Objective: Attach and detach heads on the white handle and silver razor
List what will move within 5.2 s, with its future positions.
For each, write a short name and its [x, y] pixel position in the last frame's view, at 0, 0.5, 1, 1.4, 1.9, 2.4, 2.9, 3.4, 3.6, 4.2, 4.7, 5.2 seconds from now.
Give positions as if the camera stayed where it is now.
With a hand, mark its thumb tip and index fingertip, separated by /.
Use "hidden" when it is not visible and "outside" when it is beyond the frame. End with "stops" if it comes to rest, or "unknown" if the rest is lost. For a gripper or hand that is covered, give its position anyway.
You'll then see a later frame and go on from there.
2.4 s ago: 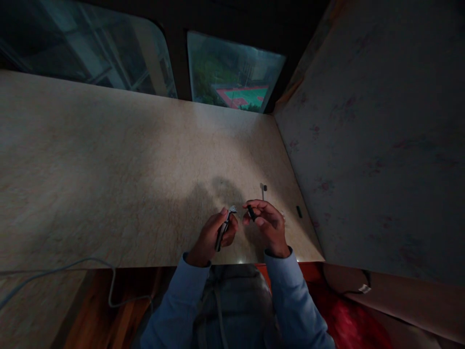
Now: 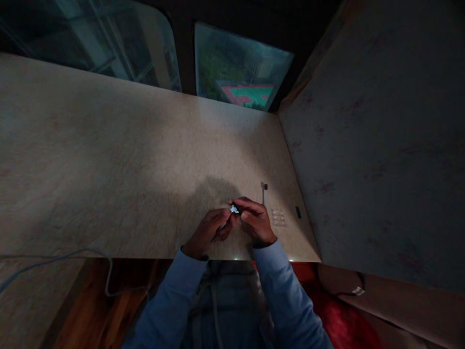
silver razor handle: [227, 220] [226, 214] [228, 213] [233, 213] [230, 214] [230, 213] [230, 212] [230, 212] [230, 211] [230, 213] [237, 220] [278, 265]
black razor cartridge: [237, 207] [235, 206] [235, 206] [238, 205] [238, 205] [238, 204] [238, 204] [238, 203] [237, 203] [238, 201] [245, 199] [254, 202]
left hand: [228, 210]/[234, 226] [229, 211]/[233, 223] [230, 211]/[232, 223] [232, 209]/[234, 222] [232, 210]/[236, 220] [233, 211]/[235, 220] [235, 211]/[237, 219] [234, 209]/[236, 218] [232, 208]/[232, 220] [231, 206]/[230, 218] [235, 209]/[236, 215] [245, 220]/[249, 214]
right hand: [242, 215]/[233, 202] [239, 213]/[234, 201] [239, 214]/[234, 201] [242, 213]/[237, 200] [241, 211]/[238, 199] [242, 210]/[239, 198] [242, 210]/[240, 198] [241, 209]/[241, 198] [240, 209]/[240, 198] [240, 207]/[241, 195] [249, 202]/[247, 192] [258, 218]/[257, 205]

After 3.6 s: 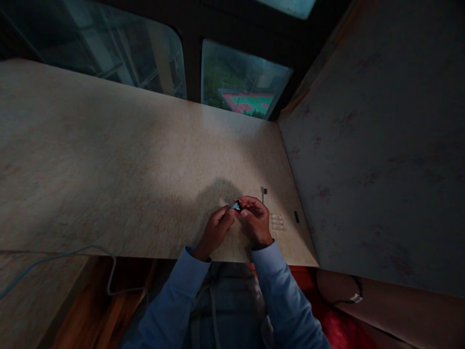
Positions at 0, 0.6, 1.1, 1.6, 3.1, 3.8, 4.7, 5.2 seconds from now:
silver razor handle: [235, 208] [236, 209] [241, 214] [270, 244] [300, 225] [297, 219] stops
black razor cartridge: [239, 205] [240, 203] [246, 202] [257, 204] [289, 204] stops
razor cartridge with green strip: [296, 217] [296, 217] [296, 217] [296, 217] hidden hidden [281, 219] [279, 220]
left hand: [233, 210]/[233, 221] [233, 207]/[231, 219] [236, 210]/[237, 217] [246, 221]/[250, 216] [257, 227]/[257, 222] [258, 229]/[259, 226] stops
right hand: [241, 211]/[241, 200] [241, 209]/[242, 198] [250, 204]/[248, 195] [258, 220]/[257, 207] [288, 210]/[287, 212] [300, 218]/[294, 216] [276, 221]/[282, 223] [276, 223]/[283, 225]

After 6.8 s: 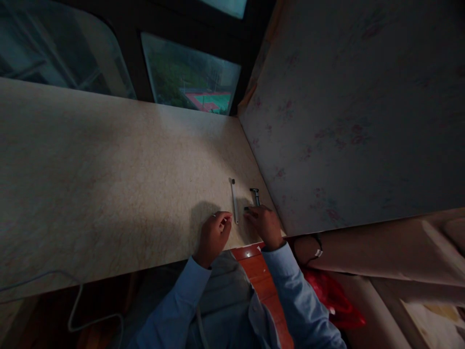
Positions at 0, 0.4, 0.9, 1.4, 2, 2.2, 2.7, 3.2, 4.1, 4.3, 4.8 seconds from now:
left hand: [230, 219]/[232, 217] [230, 219]/[232, 217] [229, 220]/[232, 217] [233, 224]/[238, 215] [234, 227]/[240, 218] [233, 227]/[239, 217] [233, 226]/[239, 218] [234, 225]/[239, 219] [234, 225]/[239, 220] [233, 225]/[239, 220] [205, 218]/[211, 213]
right hand: [247, 214]/[247, 212] [248, 213]/[246, 212] [248, 214]/[249, 205] [253, 214]/[254, 205] [239, 209]/[239, 210] [238, 209]/[240, 213] [243, 218]/[244, 225] [260, 213]/[261, 207] [261, 210]/[258, 205] [260, 211]/[258, 207] [214, 224]/[209, 222]

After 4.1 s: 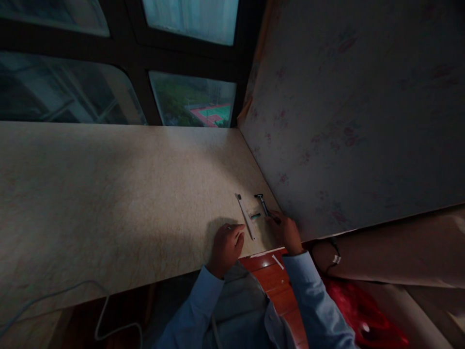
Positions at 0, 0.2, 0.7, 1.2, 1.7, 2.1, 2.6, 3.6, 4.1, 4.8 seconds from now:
left hand: [242, 234]/[247, 228] [242, 234]/[247, 228] [214, 228]/[220, 223] [167, 224]/[173, 221] [170, 225]/[175, 221] stops
right hand: [269, 216]/[266, 212] [267, 218]/[265, 214] [223, 234]/[217, 232] [198, 217]/[204, 230] [198, 222]/[210, 234] [197, 221]/[206, 234] [197, 222]/[205, 235] [196, 223]/[205, 236] stops

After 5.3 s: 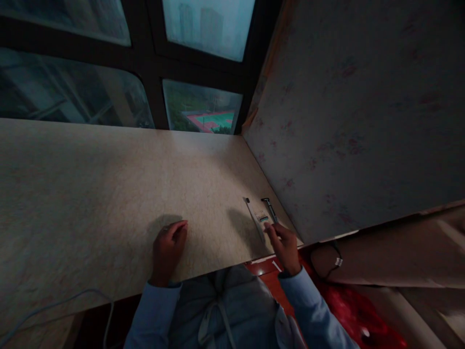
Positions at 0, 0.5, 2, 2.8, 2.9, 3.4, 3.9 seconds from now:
silver razor handle: [272, 211] [272, 209] [179, 219] [181, 221] [181, 221] [183, 224] [178, 228]
black razor cartridge: [265, 199] [266, 199] [176, 207] [183, 208] stops
left hand: [186, 227]/[187, 224] [186, 227]/[187, 224] [183, 224]/[188, 229] [181, 224]/[183, 220] [182, 223]/[183, 221] [183, 223]/[181, 231] [177, 223]/[178, 225]
right hand: [267, 225]/[266, 237] [276, 213]/[275, 211] [183, 235]/[184, 235] [195, 234]/[193, 237] [195, 234]/[193, 238] [195, 236]/[192, 239] [213, 250]/[211, 254]

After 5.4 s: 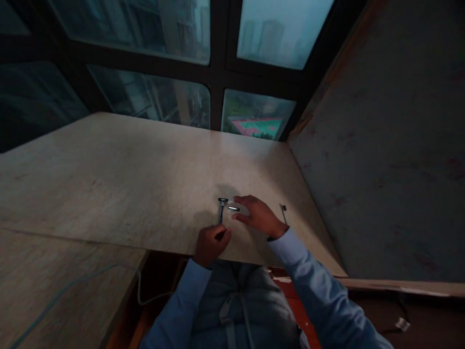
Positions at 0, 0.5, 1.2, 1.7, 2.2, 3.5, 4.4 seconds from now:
razor cartridge with green strip: [233, 208] [197, 213] stops
clear plastic cartridge case: [233, 207] [198, 211] stops
white toothbrush with dark bristles: [285, 218] [285, 218] [282, 225] [225, 211] [210, 217] [209, 213] [207, 213]
left hand: [230, 229]/[223, 241] [225, 234]/[221, 247] [225, 232]/[221, 244] [221, 229]/[216, 225] [210, 230]/[211, 230] [205, 225]/[205, 224] [199, 225]/[197, 237]
right hand: [233, 217]/[231, 201] [201, 220]/[202, 206] [279, 227]/[277, 224] [221, 214]/[227, 203] [216, 213]/[215, 208] [238, 214]/[236, 215] [242, 211]/[240, 212]

